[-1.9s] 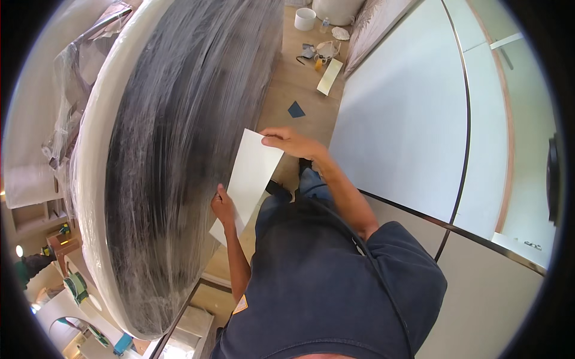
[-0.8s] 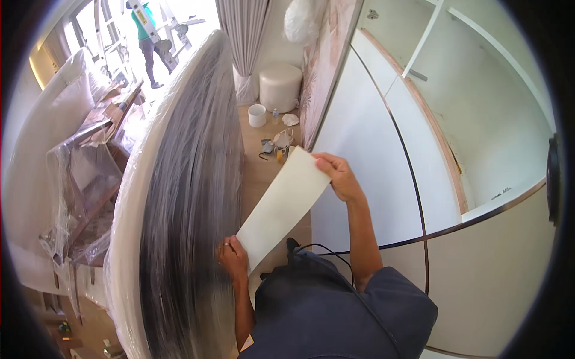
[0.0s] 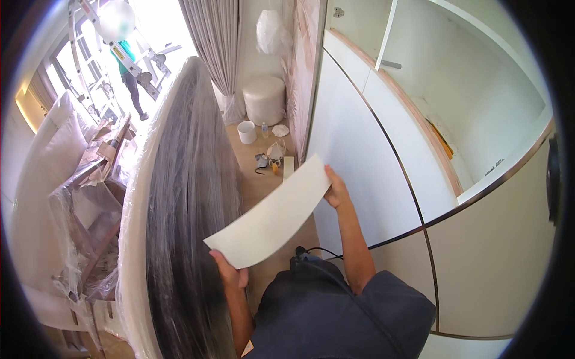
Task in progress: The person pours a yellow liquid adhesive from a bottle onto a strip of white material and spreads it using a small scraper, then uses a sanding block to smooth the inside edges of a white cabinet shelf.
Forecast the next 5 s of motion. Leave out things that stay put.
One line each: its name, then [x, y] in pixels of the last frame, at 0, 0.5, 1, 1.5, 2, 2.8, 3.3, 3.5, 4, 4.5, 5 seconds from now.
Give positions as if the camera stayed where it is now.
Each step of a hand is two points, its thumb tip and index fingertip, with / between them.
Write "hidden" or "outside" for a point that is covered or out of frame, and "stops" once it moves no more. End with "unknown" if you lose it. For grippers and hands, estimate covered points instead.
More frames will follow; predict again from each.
white laminate strip: [271, 220] [278, 217] [289, 214] [265, 222] [270, 205] [280, 156] [267, 149] [252, 151] [235, 156] [233, 144] [234, 134]
left hand: [209, 252]/[226, 231] [252, 229]/[256, 229] [269, 225]/[274, 227] [238, 226]/[260, 206] [242, 208]/[267, 192] [250, 162]/[254, 168] [262, 170]/[251, 150] [244, 172]/[233, 157] [221, 145]/[223, 145] [222, 139]/[223, 142] [222, 129]/[222, 133]
right hand: [328, 164]/[316, 166] [308, 205]/[314, 196] [286, 197]/[282, 193] [267, 184]/[263, 205] [275, 163]/[272, 185] [271, 152]/[281, 151] [268, 130]/[265, 140] [260, 130]/[255, 138] [241, 144]/[235, 153] [286, 177]/[286, 181] [295, 151]/[295, 156]

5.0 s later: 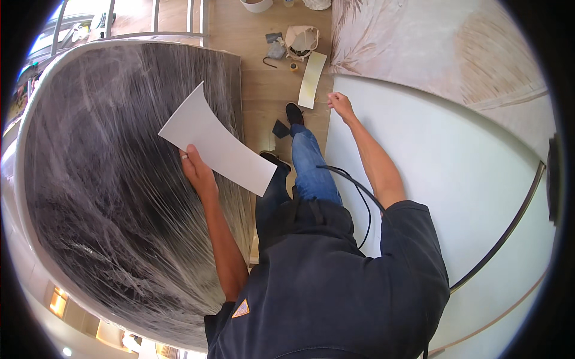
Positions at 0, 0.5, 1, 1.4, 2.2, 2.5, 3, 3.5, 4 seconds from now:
white laminate strip: [214, 145] [212, 155] [213, 195] [223, 175] [260, 121] [260, 110] [266, 102] [269, 101] [269, 113]
bottle of yellow adhesive: [294, 66] [294, 66] [294, 66] [294, 66] [294, 66] [294, 66] [294, 66] [287, 73] [263, 97]
black bottle cap: [294, 66] [294, 66] [294, 66] [294, 66] [294, 66] [294, 66] [294, 66] [289, 71] [262, 93]
left hand: [189, 148]/[191, 137] [193, 149]/[201, 140] [197, 174]/[205, 165] [203, 161]/[215, 153] [239, 114]/[244, 116] [246, 104]/[248, 108] [255, 95]/[258, 99] [259, 93]/[256, 94] [271, 101]/[264, 92]
right hand: [329, 95]/[327, 97] [319, 125]/[317, 127] [297, 144]/[296, 145] [298, 135]/[297, 136] [309, 79]/[309, 79] [305, 71]/[306, 67] [292, 75]/[299, 62] [282, 78]/[288, 68] [263, 105]/[264, 93]

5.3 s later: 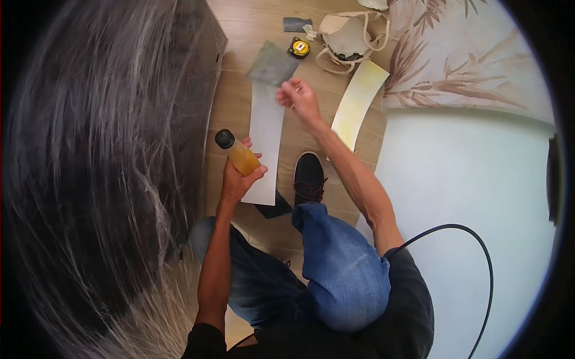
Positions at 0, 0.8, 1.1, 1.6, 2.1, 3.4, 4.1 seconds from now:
bottle of yellow adhesive: [241, 156] [264, 142] [261, 154] [255, 167] [251, 168] [241, 129] [241, 121]
black bottle cap: [225, 138] [282, 120] [281, 134] [273, 154] [279, 143] [321, 98] [321, 98]
gray metal scraper: [273, 66] [254, 109] [254, 120] [254, 134] [249, 136] [341, 90] [339, 105]
left hand: [262, 168]/[248, 144] [271, 156]/[259, 127] [266, 167]/[256, 138] [263, 186]/[258, 156] [259, 186]/[254, 158] [252, 145]/[234, 128] [246, 141]/[226, 119]
right hand: [284, 83]/[286, 83] [289, 128]/[292, 110] [277, 144]/[282, 125] [278, 159]/[268, 150] [284, 148]/[274, 138] [350, 103]/[344, 98] [349, 105]/[347, 97]

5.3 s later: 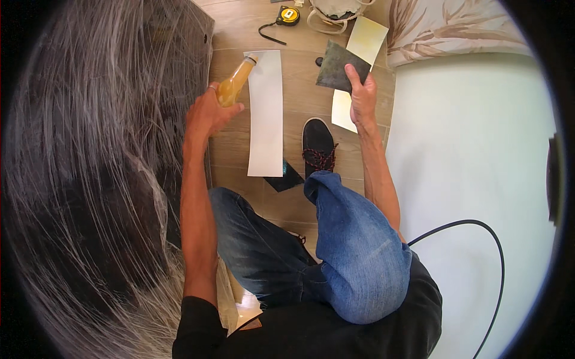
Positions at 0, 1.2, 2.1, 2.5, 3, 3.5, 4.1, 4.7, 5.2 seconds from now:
white laminate strip: [266, 113] [266, 113] [266, 113] [266, 113] [266, 113] [266, 113] [263, 114] [265, 124] [274, 130]
bottle of yellow adhesive: [233, 85] [241, 119] [212, 100] [299, 42] [318, 32] stops
gray metal scraper: [341, 67] [321, 73] [273, 105] [268, 118] [271, 118] [273, 102] [280, 84] [273, 78] [278, 81]
left hand: [243, 108]/[218, 89] [250, 139]/[233, 117] [234, 110]/[217, 100] [305, 57]/[295, 42] [324, 45]/[317, 31] [219, 87]/[214, 83] [248, 79]/[249, 81] [244, 87]/[247, 88] [251, 88]/[256, 88]
right hand: [349, 67]/[347, 61] [325, 74]/[325, 66] [287, 110]/[276, 103] [280, 119]/[268, 117] [279, 120]/[266, 120] [284, 107]/[273, 101] [293, 88]/[283, 82] [291, 85]/[278, 77] [298, 86]/[277, 77]

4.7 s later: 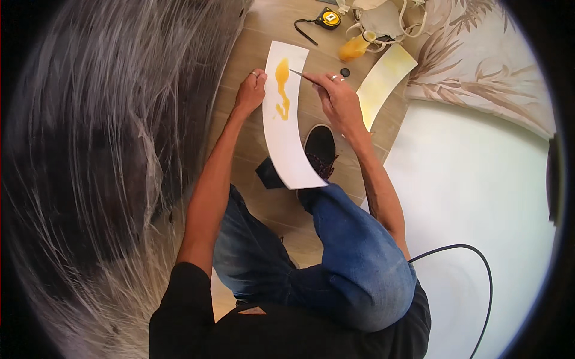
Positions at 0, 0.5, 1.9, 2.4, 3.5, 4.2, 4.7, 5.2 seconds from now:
white laminate strip: [282, 119] [291, 128] [253, 152] [261, 157] [224, 175] [231, 235] hidden hidden
gray metal scraper: [303, 75] [306, 80] [325, 78] [294, 94] [318, 76] outside hidden hidden
left hand: [262, 74]/[264, 76] [271, 77]/[274, 79] [247, 91]/[250, 92] [252, 98]/[254, 98] [252, 98]/[259, 107] [257, 96]/[256, 101] unknown
right hand: [318, 88]/[308, 76] [323, 91]/[307, 76] [338, 91]/[319, 77] [319, 108]/[301, 97] [347, 82]/[315, 83] [444, 34]/[400, 3] unknown

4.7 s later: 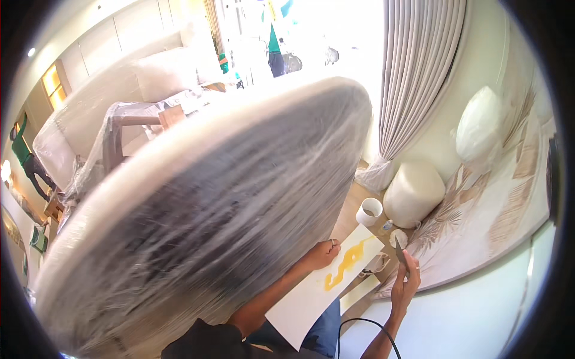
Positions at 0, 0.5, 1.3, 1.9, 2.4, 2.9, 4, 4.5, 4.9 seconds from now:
white laminate strip: [323, 284] [285, 324] outside outside outside outside outside outside outside
gray metal scraper: [401, 255] [376, 293] outside outside outside outside outside outside outside
left hand: [339, 246]/[337, 250] [302, 269]/[302, 269] [211, 358]/[227, 349] [152, 344]/[169, 347] [122, 349]/[134, 348] [141, 356]/[154, 352] outside/[168, 358] stops
right hand: [404, 265]/[405, 253] [393, 316]/[390, 291] outside outside outside outside outside outside outside

